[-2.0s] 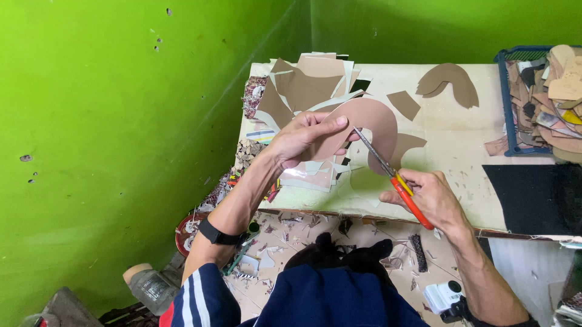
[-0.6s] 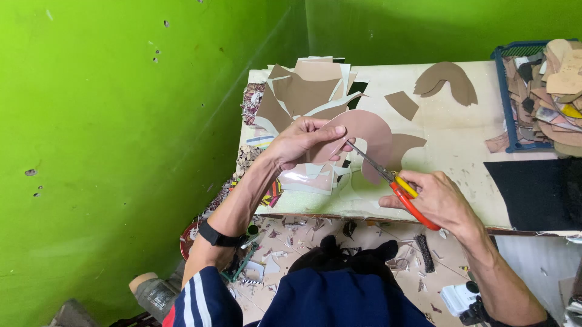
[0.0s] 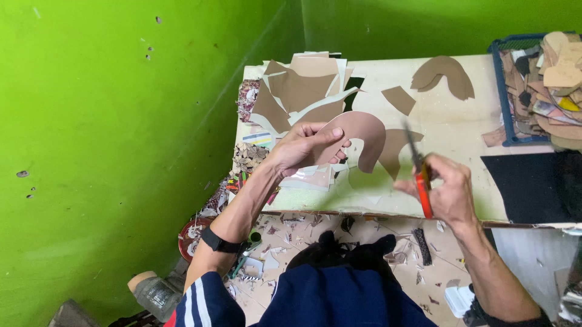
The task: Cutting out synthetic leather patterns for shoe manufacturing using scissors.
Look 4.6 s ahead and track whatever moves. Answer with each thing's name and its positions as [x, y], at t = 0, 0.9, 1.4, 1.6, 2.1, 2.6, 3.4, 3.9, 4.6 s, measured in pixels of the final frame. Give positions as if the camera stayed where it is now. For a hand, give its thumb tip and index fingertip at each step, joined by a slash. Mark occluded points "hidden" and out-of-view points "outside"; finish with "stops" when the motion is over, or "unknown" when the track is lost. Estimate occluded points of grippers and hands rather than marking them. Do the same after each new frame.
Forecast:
red and yellow handled scissors: [419, 170] [400, 130] [432, 117] [459, 97] [506, 40] [471, 32] [435, 73] [412, 113] [416, 125]
arch-shaped tan leather piece: [360, 125] [369, 139] [384, 140] [406, 131] [454, 83] [431, 81] [436, 65] stops
wide curved tan leather piece: [394, 146] [394, 146] [394, 146] [394, 146] [394, 146] [394, 146] [380, 148] [352, 116] [298, 155]
small tan leather scrap with white backing: hidden hidden hidden hidden [358, 184] [358, 184] [358, 184] [358, 184] [346, 182]
left hand: [337, 131]/[346, 138] [353, 144]/[356, 148] [366, 143]/[371, 145] [384, 135]/[387, 138] [381, 144]/[376, 140] [385, 129]/[380, 123] [379, 154]/[363, 141] [344, 124]/[347, 123] [278, 166]/[288, 152]
right hand: [397, 187]/[418, 178] [373, 155]/[397, 141] [392, 149]/[408, 143] [416, 137]/[432, 133] [469, 87]/[474, 80] [444, 80]/[446, 73] [427, 112]/[429, 101] [412, 143]/[414, 129] [345, 188]/[337, 171]

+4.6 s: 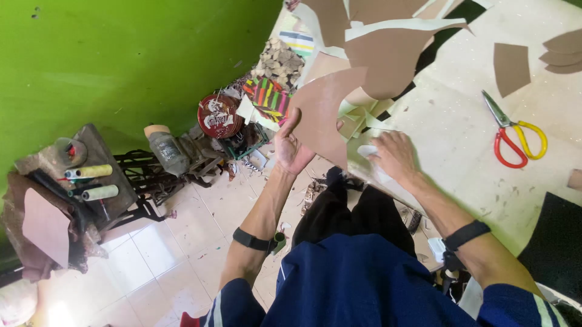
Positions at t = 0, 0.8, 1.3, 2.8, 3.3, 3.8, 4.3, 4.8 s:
wide curved tan leather piece: [320, 111] [297, 126] [301, 127] [284, 109] [298, 141] [319, 159] [325, 152] [331, 167]
small tan leather scrap with white backing: [368, 151] [318, 114] [338, 95] [319, 116] [342, 94] [332, 114] [362, 94] [346, 98]
left hand: [292, 110]/[313, 96] [294, 103]/[326, 99] [295, 111]/[322, 102] [279, 108]/[310, 95] [284, 127]/[312, 105] [309, 123]/[330, 117] [310, 127]/[333, 125] [316, 139]/[337, 133]
right hand: [364, 157]/[365, 133] [317, 130]/[326, 111] [340, 109]/[351, 92] [313, 137]/[326, 127] [341, 110]/[359, 90] [325, 128]/[343, 112] [355, 103]/[370, 99] [338, 102]/[356, 95]

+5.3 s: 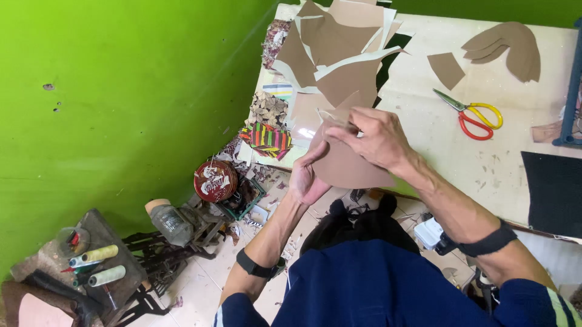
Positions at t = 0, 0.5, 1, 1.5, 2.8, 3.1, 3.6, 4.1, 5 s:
wide curved tan leather piece: [342, 159] [341, 150] [344, 147] [347, 145] [330, 122] [329, 119] [329, 121] [324, 117] [350, 132]
small tan leather scrap with white backing: [336, 123] [354, 113] [367, 111] [350, 133] [385, 118] [390, 117] [354, 112] [364, 115] [414, 95]
left hand: [320, 144]/[337, 139] [319, 141]/[339, 135] [321, 141]/[341, 133] [322, 141]/[337, 128] [322, 127]/[345, 113] [315, 125]/[337, 111] [325, 130]/[344, 121] [322, 130]/[342, 119] [345, 154]/[344, 133]
right hand: [333, 133]/[356, 128] [347, 123]/[364, 123] [365, 112]/[376, 109] [354, 138]/[366, 130] [375, 120]/[385, 117] [378, 121]/[395, 122] [356, 120]/[370, 112] [357, 124]/[372, 121] [411, 97]/[411, 103]

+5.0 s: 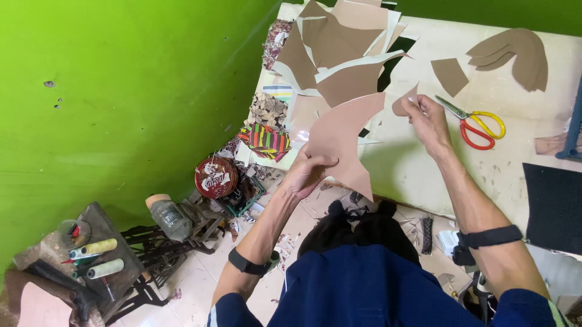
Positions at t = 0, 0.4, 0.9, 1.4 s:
red and yellow handled scissors: [466, 118] [459, 109] [463, 115] [370, 126]
wide curved tan leather piece: [339, 138] [333, 120] [323, 90] [281, 63]
small tan leather scrap with white backing: [404, 103] [380, 108] [380, 108] hidden
left hand: [333, 160]/[334, 139] [321, 140]/[292, 108] [318, 123]/[295, 97] [298, 88]/[286, 69]
right hand: [403, 102]/[403, 108] [452, 117]/[466, 103] [465, 140]/[478, 130] [374, 143]/[378, 126]

